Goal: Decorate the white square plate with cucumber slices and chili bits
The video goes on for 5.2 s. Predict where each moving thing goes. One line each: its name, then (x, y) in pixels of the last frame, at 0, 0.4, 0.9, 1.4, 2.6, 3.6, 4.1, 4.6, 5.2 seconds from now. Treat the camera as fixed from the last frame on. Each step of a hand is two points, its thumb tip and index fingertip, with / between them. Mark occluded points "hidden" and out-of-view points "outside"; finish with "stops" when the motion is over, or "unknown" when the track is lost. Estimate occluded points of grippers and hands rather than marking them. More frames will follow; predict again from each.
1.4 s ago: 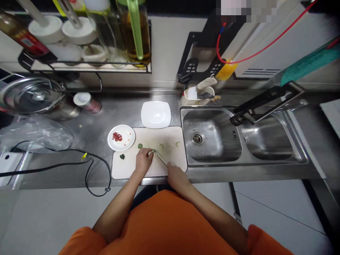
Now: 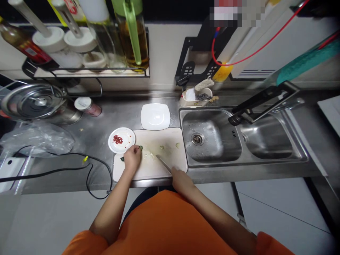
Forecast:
black-handled kitchen knife: (166, 166) (168, 166) (170, 164) (169, 165) (161, 163) (166, 167) (170, 165) (180, 146) (180, 142)
thin cucumber slice: (161, 147) (162, 148) (162, 149) (154, 153) (153, 154) (142, 149) hidden hidden hidden
left hand: (138, 149)/(139, 147) (159, 147)/(162, 144) (161, 148)/(163, 149) (151, 153)/(152, 154) (150, 154)/(152, 153) (140, 148)/(140, 148) (141, 154)/(143, 151) (142, 157)/(144, 154) (142, 157)/(144, 154)
right hand: (177, 177)/(173, 174) (178, 177)/(173, 174) (178, 177)/(173, 174) (178, 177)/(173, 173) (172, 175)/(166, 171) (178, 179)/(172, 175) (178, 175)/(173, 167) (181, 161)/(180, 149) (179, 155)/(178, 151)

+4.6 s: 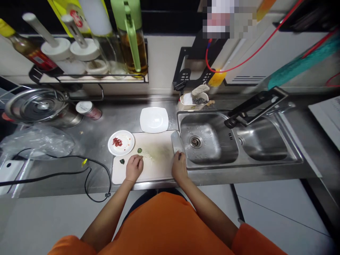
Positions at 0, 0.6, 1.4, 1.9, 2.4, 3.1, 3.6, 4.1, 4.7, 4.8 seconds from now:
white square plate: (154, 120) (154, 120) (155, 120) (159, 140) (159, 147) stops
left hand: (141, 160)/(143, 156) (141, 159)/(143, 156) (143, 125)/(142, 125) (144, 145)/(143, 146) (144, 152)/(143, 152) (137, 153)/(136, 151) (139, 151)/(140, 148) stops
right hand: (179, 163)/(178, 151) (177, 157)/(176, 153) (170, 124)/(169, 122) (174, 144)/(175, 141) (174, 151)/(175, 149) (168, 154)/(166, 149) (167, 155)/(164, 150) (166, 155)/(164, 151) (166, 155)/(165, 153) (164, 153)/(163, 152)

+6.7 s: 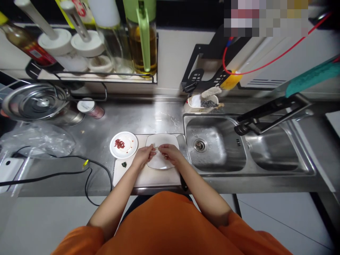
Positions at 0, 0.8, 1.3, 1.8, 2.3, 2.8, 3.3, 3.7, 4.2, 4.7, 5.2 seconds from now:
thin cucumber slice: (157, 148) (163, 136) stops
thin cucumber slice: hidden hidden hidden hidden hidden hidden hidden hidden (147, 157) (148, 157) (156, 150)
left hand: (153, 143)/(155, 149) (161, 135)/(162, 133) (161, 135)/(163, 134) (161, 135)/(163, 134) (160, 134)/(162, 134) (160, 137)/(162, 137) (161, 137)/(163, 137) (146, 145)/(147, 144) (145, 158)/(145, 159) (145, 158)/(146, 160) (154, 147)/(155, 151)
right hand: (158, 150)/(160, 148) (164, 139)/(164, 141) (166, 140)/(164, 139) (165, 145)/(162, 137) (165, 145)/(162, 138) (166, 146)/(162, 138) (166, 145)/(162, 138) (165, 151)/(162, 149) (151, 157)/(147, 155) (151, 155)/(150, 157) (158, 150)/(158, 150)

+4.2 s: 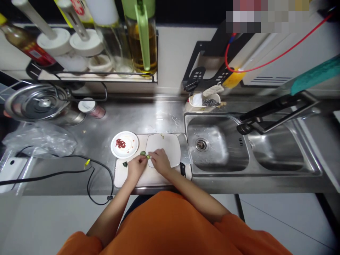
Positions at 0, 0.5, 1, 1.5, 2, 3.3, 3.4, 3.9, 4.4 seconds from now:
thin cucumber slice: (148, 157) (148, 157) (157, 150) (164, 145) (164, 137) stops
left hand: (146, 158)/(146, 159) (146, 158)/(147, 160) (155, 147)/(156, 151) (164, 144)/(162, 143) (160, 138)/(161, 137) (160, 137)/(162, 138) (160, 137)/(162, 139) (146, 141)/(148, 140) (147, 157)/(146, 160)
right hand: (152, 157)/(148, 154) (152, 155)/(151, 157) (159, 150)/(159, 150) (166, 145)/(165, 145) (167, 137)/(164, 136) (166, 133)/(165, 135) (165, 133)/(165, 136) (173, 141)/(171, 143) (163, 160)/(162, 162)

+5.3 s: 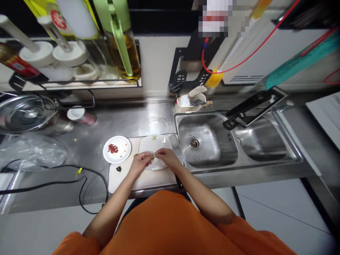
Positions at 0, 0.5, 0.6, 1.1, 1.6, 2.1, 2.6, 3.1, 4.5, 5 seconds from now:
thin cucumber slice: (154, 155) (161, 153) (162, 153) (167, 149) stops
left hand: (154, 155)/(153, 156) (160, 156)/(159, 153) (161, 155)/(160, 151) (165, 151)/(165, 149) (166, 150)/(168, 149) (166, 150)/(167, 150) (166, 150)/(168, 151) (166, 150)/(168, 150) (134, 157)/(134, 155) (135, 159)/(134, 159)
right hand: (156, 154)/(155, 155) (163, 154)/(162, 155) (164, 153)/(163, 153) (170, 149)/(168, 149) (172, 147)/(170, 147) (174, 146)/(174, 146) (173, 155)/(171, 148) (173, 155)/(171, 148) (169, 160)/(167, 156) (164, 161)/(162, 162)

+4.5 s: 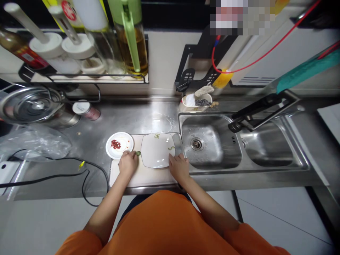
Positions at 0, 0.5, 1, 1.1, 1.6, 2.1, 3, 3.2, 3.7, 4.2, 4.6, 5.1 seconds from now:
thin cucumber slice: (136, 153) (136, 155) (161, 156) (162, 156) (168, 162) (172, 152) (172, 148) stops
left hand: (136, 154)/(136, 152) (137, 156)/(136, 155) (160, 157)/(160, 157) (161, 157)/(160, 156) (167, 158)/(166, 159) (170, 152)/(170, 150) (169, 146)/(172, 146) (169, 146)/(173, 146) (169, 146)/(172, 145) (160, 145)/(162, 142) (133, 157)/(133, 153) (136, 156)/(137, 153)
right hand: (171, 159)/(169, 155) (165, 160)/(164, 161) (163, 156)/(162, 157) (164, 155)/(163, 156) (169, 160)/(168, 161) (174, 153)/(172, 156) (175, 150)/(174, 151) (175, 150)/(174, 151) (175, 149)/(174, 150) (177, 152)/(176, 152) (174, 161)/(173, 162) (170, 164)/(169, 165)

